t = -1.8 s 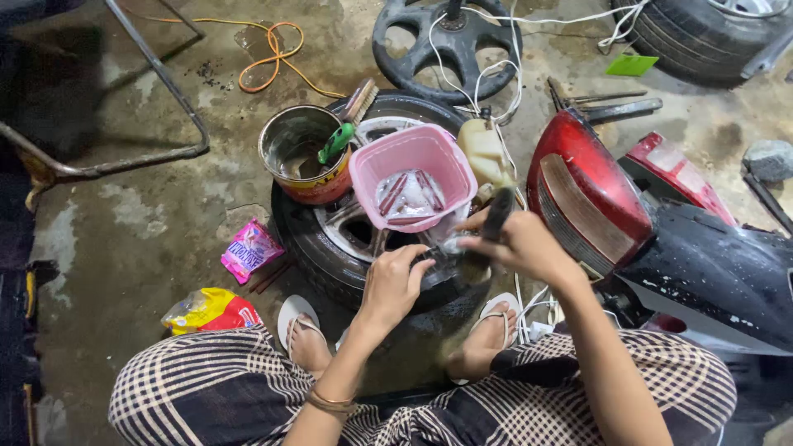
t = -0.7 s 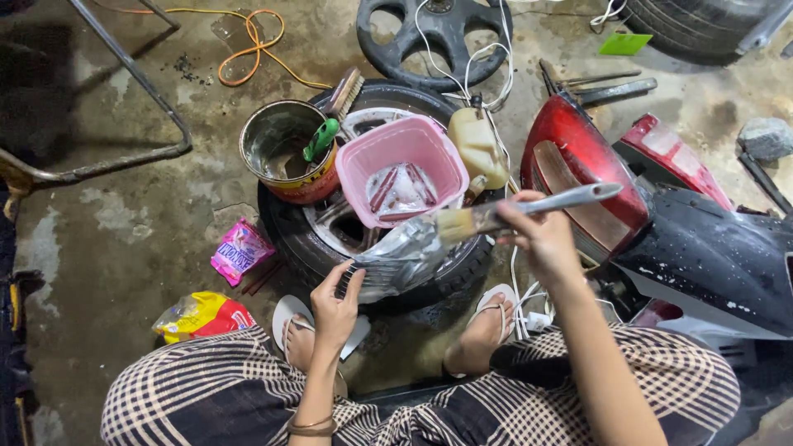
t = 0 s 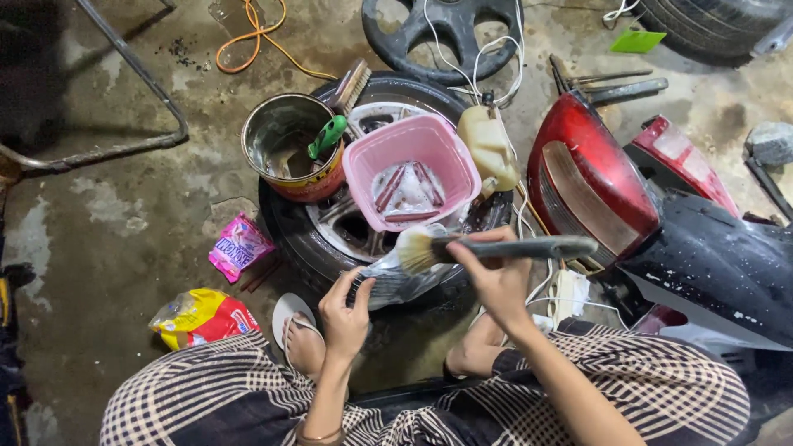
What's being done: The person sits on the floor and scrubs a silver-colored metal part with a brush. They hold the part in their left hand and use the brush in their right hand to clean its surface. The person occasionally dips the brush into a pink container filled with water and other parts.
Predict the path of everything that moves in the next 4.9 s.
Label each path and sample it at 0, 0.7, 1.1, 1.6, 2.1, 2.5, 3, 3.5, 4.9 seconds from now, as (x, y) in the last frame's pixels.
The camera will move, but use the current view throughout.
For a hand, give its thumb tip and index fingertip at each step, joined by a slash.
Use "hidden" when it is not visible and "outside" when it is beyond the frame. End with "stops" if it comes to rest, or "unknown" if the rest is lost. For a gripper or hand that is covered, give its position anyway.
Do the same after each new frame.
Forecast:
silver finned metal part: (404, 271) (434, 268) (438, 267) (430, 271) (416, 271) (409, 262) (406, 267) (406, 268) (399, 268)
paintbrush with gray handle: (493, 249) (514, 288) (496, 293) (536, 255) (529, 291) (506, 301) (501, 283) (507, 294) (480, 297)
left hand: (369, 278)/(368, 270) (406, 284)/(402, 274) (413, 285)/(408, 276) (396, 285)/(394, 276) (368, 275)/(381, 274) (380, 273)/(373, 268) (377, 275)/(371, 273) (377, 273)/(373, 271) (370, 278)/(361, 275)
right hand: (454, 242)/(476, 238) (459, 278)/(478, 274) (446, 285)/(464, 283) (497, 238)/(515, 242) (486, 268)/(511, 277) (475, 275)/(494, 281) (476, 255)/(492, 269) (476, 269)/(493, 277) (458, 272)/(459, 279)

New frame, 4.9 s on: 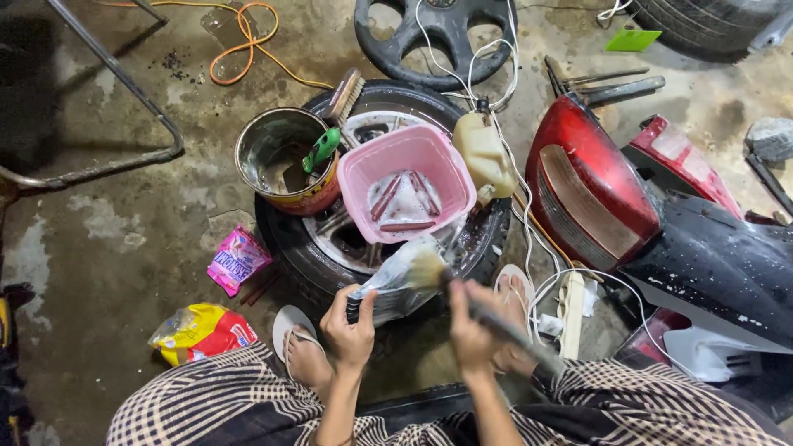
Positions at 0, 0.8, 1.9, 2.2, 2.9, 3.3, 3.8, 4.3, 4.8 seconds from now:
paintbrush with gray handle: (481, 311) (493, 294) (532, 280) (507, 299) (508, 332) (502, 335) (477, 335) (516, 292) (512, 337)
left hand: (370, 294)/(360, 291) (392, 299)/(380, 293) (377, 290)/(368, 284) (380, 288)/(369, 281) (378, 287)/(367, 282) (376, 286)/(366, 282) (382, 289)/(372, 285) (380, 294)/(368, 289) (383, 296)/(371, 291)
right hand: (458, 286)/(459, 293) (461, 278)/(471, 274) (504, 260)/(514, 260) (475, 281)/(488, 276) (478, 299)/(489, 300) (469, 300)/(480, 304) (453, 296)/(459, 305) (498, 268)/(507, 271) (483, 306)/(494, 310)

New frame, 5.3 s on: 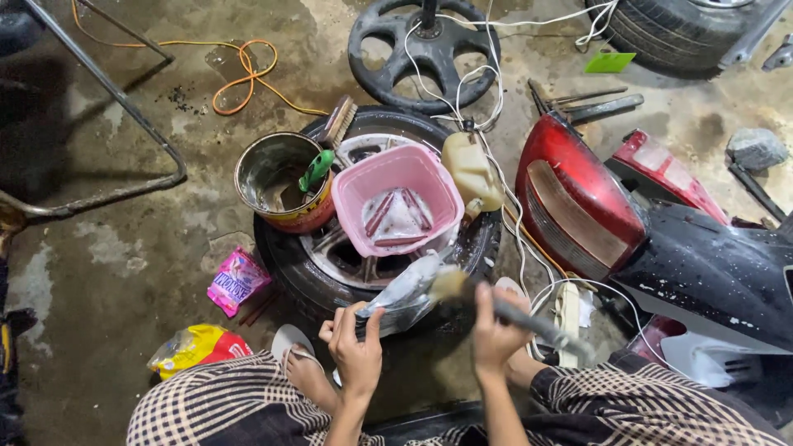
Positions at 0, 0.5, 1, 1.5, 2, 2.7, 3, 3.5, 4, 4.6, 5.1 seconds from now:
paintbrush with gray handle: (508, 315) (514, 319) (485, 337) (506, 294) (518, 330) (511, 300) (509, 306) (526, 308) (499, 335) (481, 324) (506, 298)
right hand: (487, 287)/(495, 292) (489, 291)/(500, 294) (460, 300)/(454, 319) (483, 280)/(493, 281) (480, 304)/(490, 307) (488, 273)/(498, 277) (482, 287)/(491, 291) (497, 292)/(510, 296) (470, 301)/(473, 306) (461, 296)/(456, 304) (484, 274)/(493, 278)

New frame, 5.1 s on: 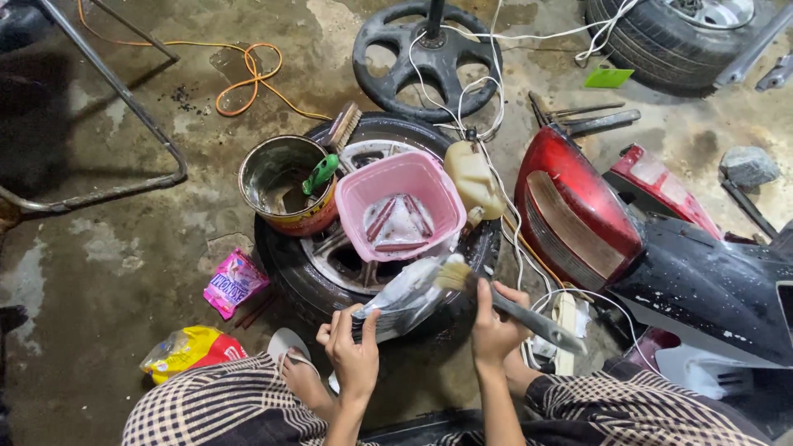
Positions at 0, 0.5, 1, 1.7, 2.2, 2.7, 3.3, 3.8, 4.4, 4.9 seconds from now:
paintbrush with gray handle: (508, 307) (515, 313) (526, 328) (488, 335) (500, 325) (491, 319) (483, 349) (510, 323) (531, 328) (517, 308)
right hand: (487, 282)/(496, 287) (497, 293)/(508, 298) (496, 307)/(509, 309) (461, 308)/(469, 315) (479, 311)/(491, 310) (468, 292)/(477, 296) (456, 330)/(467, 322) (479, 300)/(491, 301) (506, 303)/(517, 307) (494, 290)/(504, 295)

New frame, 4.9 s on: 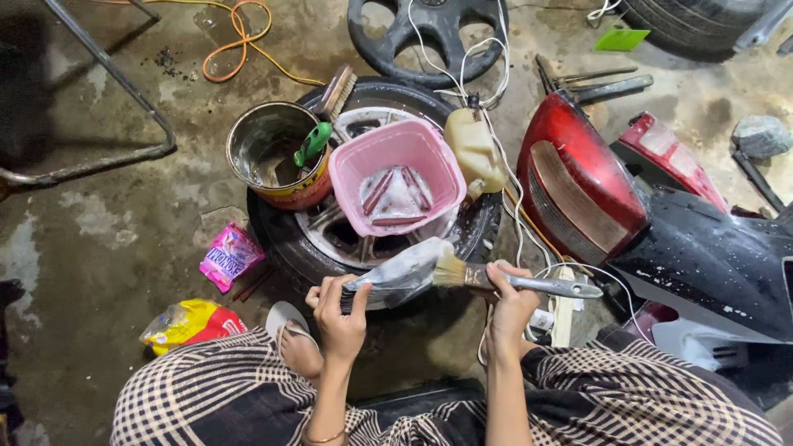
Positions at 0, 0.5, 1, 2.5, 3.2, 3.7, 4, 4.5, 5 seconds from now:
silver finned metal part: (399, 274) (417, 277) (400, 276) (383, 277) (380, 274) (381, 274) (380, 272) (379, 268) (371, 268)
paintbrush with gray handle: (515, 281) (477, 328) (508, 308) (515, 291) (490, 281) (511, 297) (492, 290) (505, 291) (495, 295)
left hand: (369, 284)/(358, 284) (385, 290)/(377, 288) (371, 283)/(363, 284) (334, 274)/(336, 282) (325, 273)/(329, 280) (329, 274)/(331, 280) (324, 272)/(327, 276) (329, 255)/(329, 260) (322, 251)/(318, 247)
right hand: (493, 263)/(503, 269) (433, 304)/(441, 306) (466, 281)/(483, 285) (486, 266)/(499, 270) (467, 270)/(478, 271) (476, 271)/(491, 276) (458, 279)/(473, 278) (467, 281)/(482, 274) (460, 282)/(474, 280)

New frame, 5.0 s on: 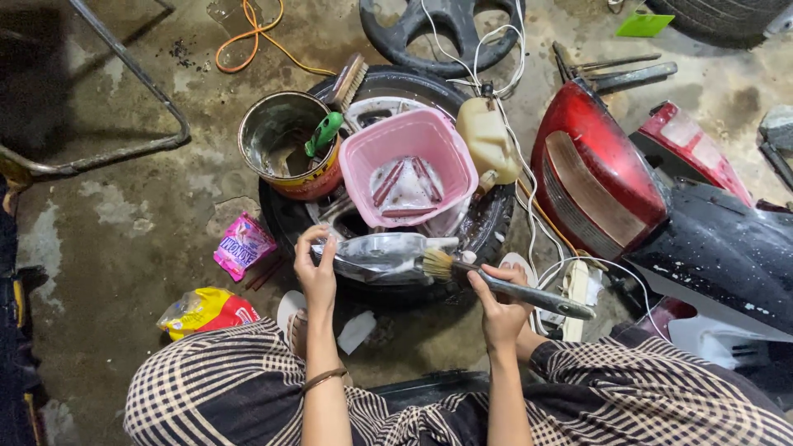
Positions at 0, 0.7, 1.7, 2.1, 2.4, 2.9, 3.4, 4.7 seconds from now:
paintbrush with gray handle: (506, 286) (467, 293) (493, 289) (488, 287) (499, 285) (478, 277) (479, 302) (486, 306)
left hand: (332, 238)/(328, 235) (383, 240)/(379, 232) (395, 249)/(382, 232) stops
right hand: (470, 273)/(485, 271) (441, 266)/(450, 268) (455, 286)/(471, 275) (454, 283)/(466, 274) (473, 279)/(488, 270) (462, 265)/(471, 264) (453, 278)/(467, 283) (451, 279)/(469, 290)

